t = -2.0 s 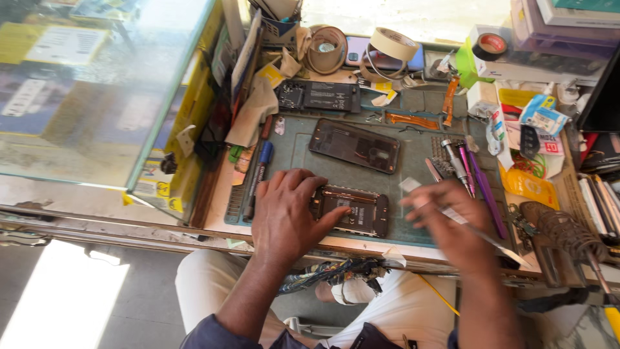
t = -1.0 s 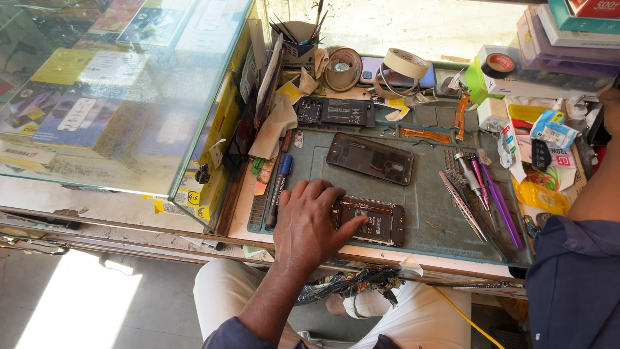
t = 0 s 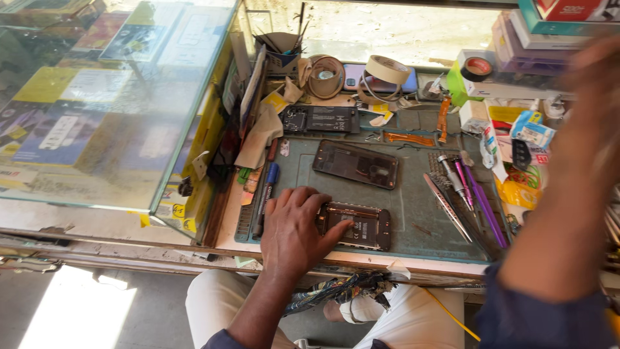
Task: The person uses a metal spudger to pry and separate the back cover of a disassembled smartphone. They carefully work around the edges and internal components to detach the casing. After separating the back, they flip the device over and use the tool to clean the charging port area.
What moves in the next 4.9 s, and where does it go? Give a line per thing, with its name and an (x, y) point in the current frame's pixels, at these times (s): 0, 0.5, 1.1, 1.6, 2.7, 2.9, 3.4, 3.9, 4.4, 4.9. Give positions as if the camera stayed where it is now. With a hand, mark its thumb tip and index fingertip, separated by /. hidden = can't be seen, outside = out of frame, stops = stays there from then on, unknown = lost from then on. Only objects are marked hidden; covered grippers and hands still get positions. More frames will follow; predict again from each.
metal spudger: hidden (436, 240) (448, 219) (445, 237) (449, 225) (451, 226) (450, 217) (451, 222) stops

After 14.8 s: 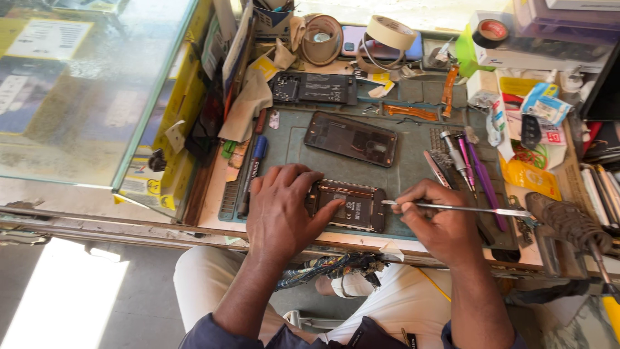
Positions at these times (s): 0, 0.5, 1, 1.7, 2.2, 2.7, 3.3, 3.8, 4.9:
right hand: (406, 206)/(404, 206) (410, 221)/(408, 223) (406, 217)/(406, 220) (407, 207)/(405, 211) (406, 209)/(405, 213) (408, 205)/(405, 207) (406, 201)/(403, 199) (406, 202)/(403, 201) (403, 204)/(403, 204)

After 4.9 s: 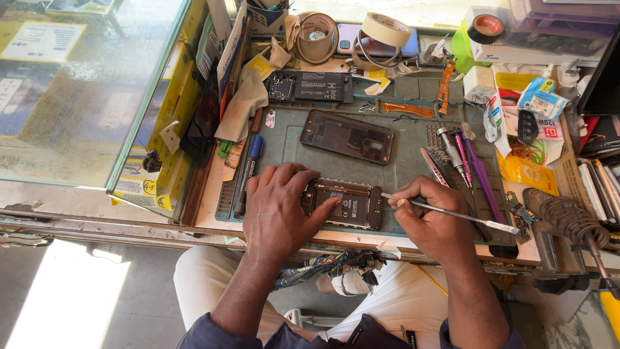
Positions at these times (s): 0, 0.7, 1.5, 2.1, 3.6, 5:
metal spudger: (449, 212) (452, 208) (453, 207) (453, 208) (443, 213) (432, 225)
left hand: (336, 203)/(313, 175) (335, 203)/(313, 175) (335, 202)/(314, 175) (335, 202)/(313, 174) (327, 212)/(310, 164) (304, 201)/(298, 178)
right hand: (400, 202)/(400, 201) (402, 202)/(398, 201) (403, 201)/(399, 200) (402, 200)/(399, 199) (396, 200)/(394, 196) (391, 214)/(388, 203)

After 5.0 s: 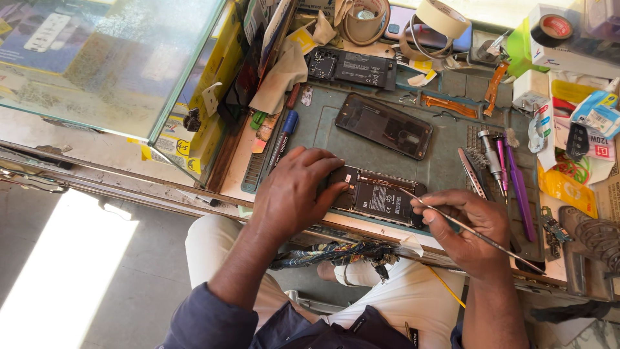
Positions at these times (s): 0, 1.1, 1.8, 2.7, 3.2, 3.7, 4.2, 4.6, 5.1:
metal spudger: (469, 230) (433, 235) (434, 232) (431, 236) (438, 237) (466, 220) (454, 240) (458, 244) (438, 247)
marker pen with blue cap: (280, 146) (280, 146) (280, 146) (280, 146) (280, 146) (280, 146) (289, 145) (296, 150) (295, 153)
left hand: (341, 186)/(339, 162) (342, 182)/(340, 163) (340, 181)/(339, 163) (341, 181)/(340, 163) (343, 181)/(341, 162) (348, 209)/(345, 161) (331, 219)/(352, 163) (329, 218)/(350, 167) (334, 226)/(351, 170)
right hand: (427, 213)/(425, 202) (388, 226)/(389, 217) (388, 225)/(389, 216) (388, 231)/(384, 217) (393, 233)/(386, 219) (427, 196)/(425, 187) (409, 229)/(421, 205) (416, 230)/(423, 213) (399, 236)/(403, 216)

